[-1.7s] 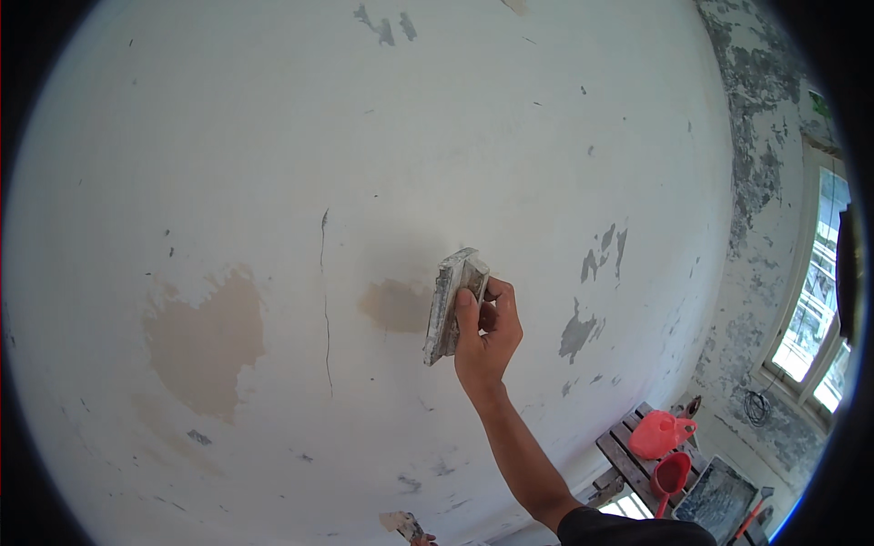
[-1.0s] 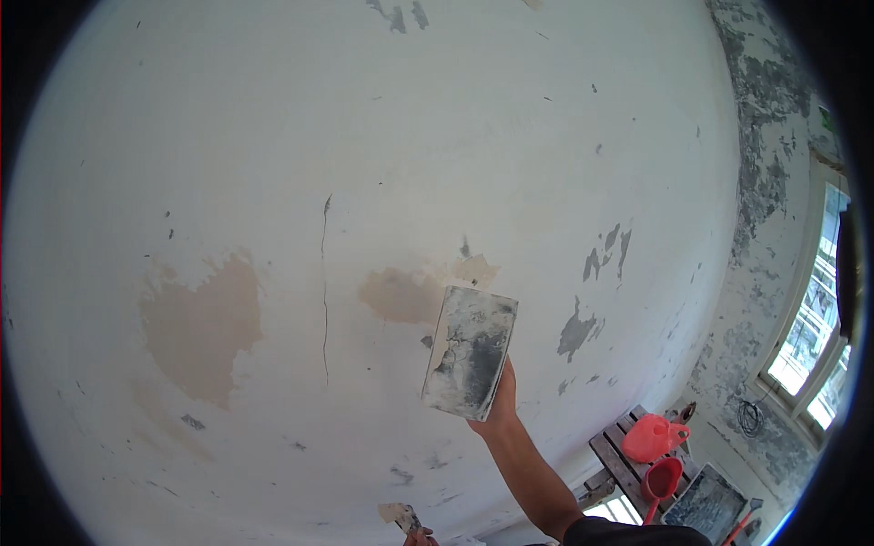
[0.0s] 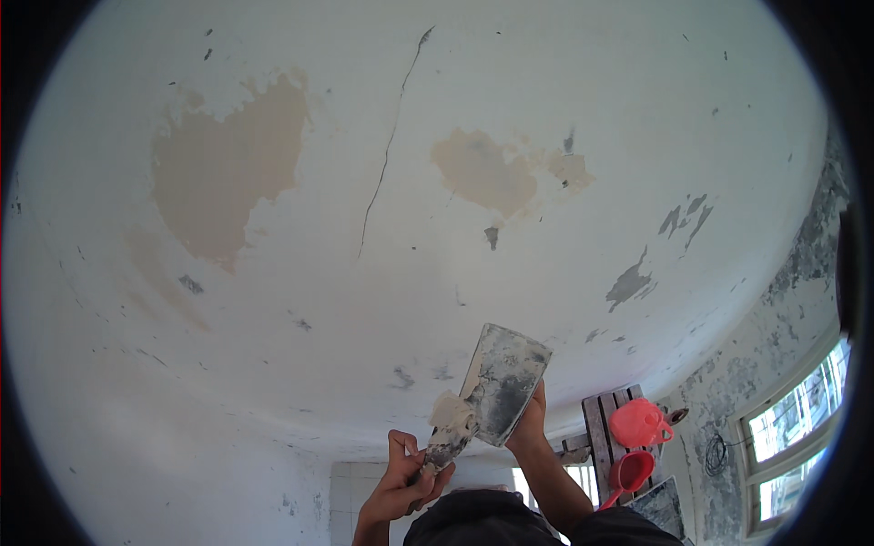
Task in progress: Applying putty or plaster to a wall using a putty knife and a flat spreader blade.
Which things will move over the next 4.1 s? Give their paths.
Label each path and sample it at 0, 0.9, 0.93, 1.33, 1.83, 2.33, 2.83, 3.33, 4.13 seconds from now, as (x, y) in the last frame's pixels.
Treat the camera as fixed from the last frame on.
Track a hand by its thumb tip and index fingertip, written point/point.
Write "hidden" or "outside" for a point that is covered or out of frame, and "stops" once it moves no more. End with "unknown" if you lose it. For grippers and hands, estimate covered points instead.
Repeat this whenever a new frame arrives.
rectangular plastering trowel: (505, 384) (478, 417) (477, 418) (512, 393) (470, 439) (458, 440) (498, 433) (440, 443) (534, 392)
narrow putty knife: (449, 433) (442, 438) (442, 439) (458, 443) (439, 456) (441, 455) (440, 426) (434, 459) (428, 424)
left hand: (438, 470)/(412, 453) (443, 459)/(423, 449) (444, 459)/(424, 449) (445, 473)/(424, 463) (445, 471)/(423, 454) (454, 461)/(431, 440) (444, 454)/(419, 435) (449, 458)/(424, 436) (430, 450)/(411, 433)
right hand: (504, 383)/(504, 363) (497, 408)/(491, 384) (494, 409)/(488, 385) (514, 363)/(496, 365) (481, 425)/(472, 406) (470, 431)/(461, 412) (502, 414)/(488, 409) (452, 432)/(450, 419) (551, 385)/(525, 373)

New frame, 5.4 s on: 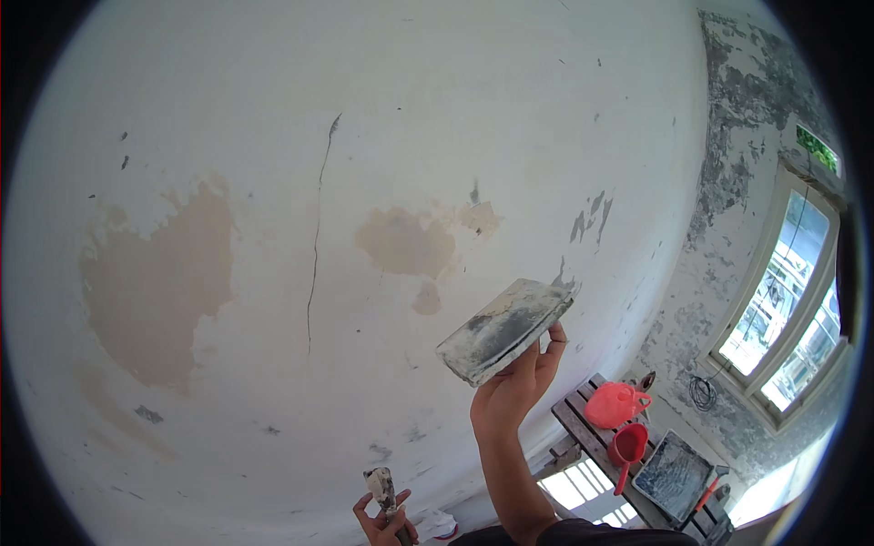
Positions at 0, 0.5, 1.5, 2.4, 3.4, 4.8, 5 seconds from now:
rectangular plastering trowel: (505, 330) (387, 269) (450, 331) (484, 303) (462, 228) (453, 230) (462, 258)
narrow putty knife: (382, 491) (385, 497) (394, 489) (401, 500) (409, 498) (417, 487) (417, 489)
left hand: (397, 513)/(372, 493) (399, 519)/(374, 501) (412, 515)/(383, 494) (415, 523)/(389, 505) (422, 523)/(397, 506) (433, 516)/(409, 501) (433, 517)/(409, 501)
right hand: (531, 327)/(540, 314) (407, 274)/(442, 267) (479, 322)/(502, 304) (501, 299)/(519, 289) (471, 222)/(491, 207) (468, 246)/(480, 220) (482, 258)/(494, 232)

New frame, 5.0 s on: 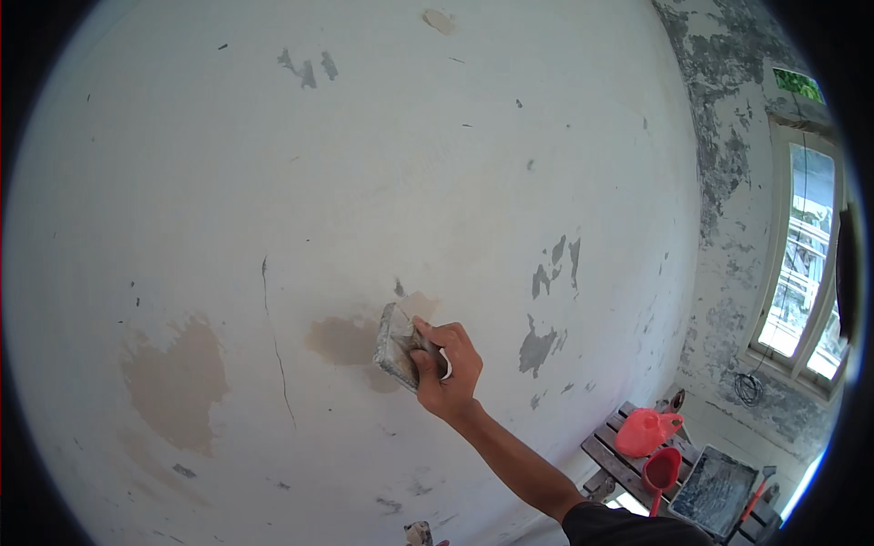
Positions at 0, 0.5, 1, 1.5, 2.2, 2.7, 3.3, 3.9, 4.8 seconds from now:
rectangular plastering trowel: (399, 347) (412, 346) (439, 341) (444, 330) (421, 315) (416, 362) (402, 313) (414, 306) (402, 321)
right hand: (422, 342)/(422, 321) (431, 343)/(433, 323) (450, 343)/(453, 325) (441, 324)/(453, 300) (430, 313)/(442, 292) (429, 345)/(426, 328) (423, 318)/(418, 299) (430, 310)/(437, 292) (427, 314)/(434, 299)

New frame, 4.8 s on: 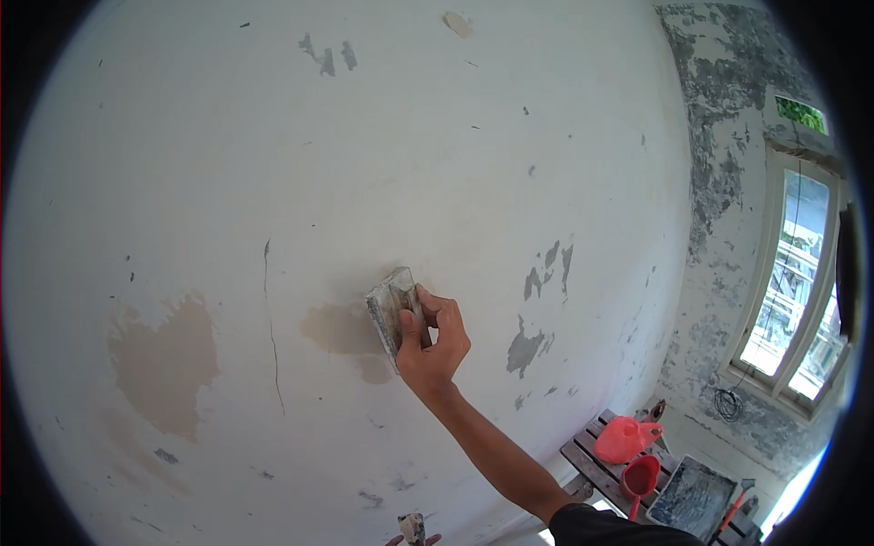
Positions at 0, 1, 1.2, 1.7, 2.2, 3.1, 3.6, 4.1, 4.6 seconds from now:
rectangular plastering trowel: (393, 313) (414, 350) (423, 312) (433, 339) (411, 380) (402, 367) (301, 390) (310, 343) (431, 469)
narrow putty knife: (412, 530) (407, 527) (412, 531) (415, 533) (413, 539) (415, 537) (404, 544) outside (376, 541)
left hand: outside/(400, 535) outside/(396, 537) outside/(401, 537) outside/(405, 539) outside/(400, 544) outside/(400, 540) outside outside outside/(360, 545)
right hand: (418, 307)/(426, 293) (427, 353)/(433, 338) (437, 315)/(447, 298) (448, 330)/(454, 310) (425, 372)/(415, 366) (413, 358)/(417, 336) (320, 383)/(323, 361) (320, 352)/(330, 333) (435, 462)/(423, 454)

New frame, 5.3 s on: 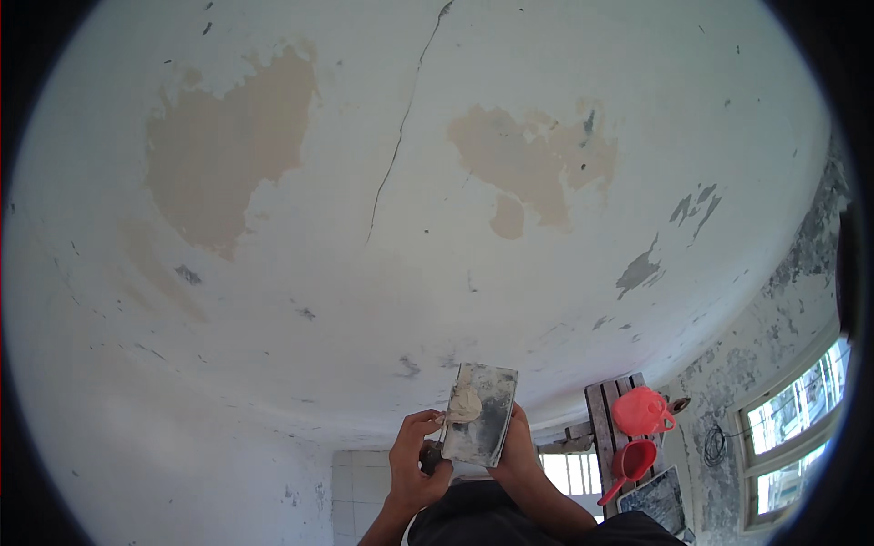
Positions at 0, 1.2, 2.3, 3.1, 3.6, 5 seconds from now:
rectangular plastering trowel: (479, 415) (563, 361) (591, 329) (735, 85) (741, 84) (280, 363)
narrow putty knife: (430, 455) hidden hidden hidden hidden (294, 455)
left hand: (440, 454)/(438, 422) (522, 497)/(560, 383) (380, 430)/(377, 356) (400, 424)/(377, 385) (443, 427)/(424, 395) (310, 451)/(298, 440)
right hand: (486, 407)/(477, 391) (573, 329)/(551, 311) (606, 354)/(593, 328) (751, 103)/(740, 75) (759, 94)/(746, 67) (301, 375)/(293, 337)

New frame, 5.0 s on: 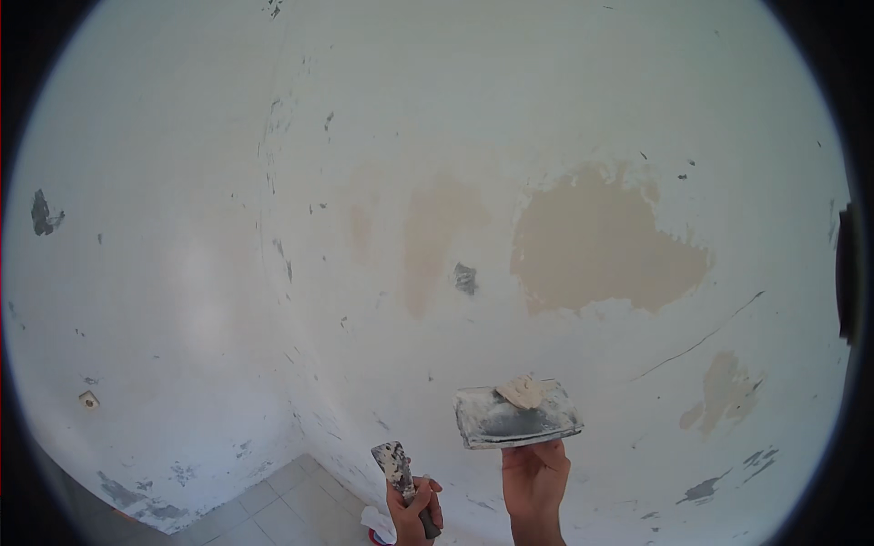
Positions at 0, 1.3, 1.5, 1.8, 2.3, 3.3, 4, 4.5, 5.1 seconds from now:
rectangular plastering trowel: (518, 414) (441, 282) (437, 253) (421, 316) (427, 292) (448, 290) (440, 296) (416, 307) (441, 298)
narrow putty knife: (397, 472) (389, 258) (381, 223) (367, 293) (374, 265) (391, 261) (384, 273) (364, 289) (402, 302)
left hand: (425, 481)/(409, 463) (406, 259)/(381, 256) (394, 233)/(370, 231) (386, 293)/(369, 289) (395, 269)/(372, 265) (417, 261)/(391, 262) (409, 275)/(387, 276) (382, 294)/(374, 296) (411, 292)/(426, 310)
right hand: (540, 436)/(543, 403) (450, 300)/(456, 309) (444, 277)/(452, 286) (433, 332)/(443, 340) (437, 308)/(442, 322) (459, 304)/(457, 320) (444, 314)/(449, 327) (436, 328)/(445, 335) (454, 315)/(459, 332)

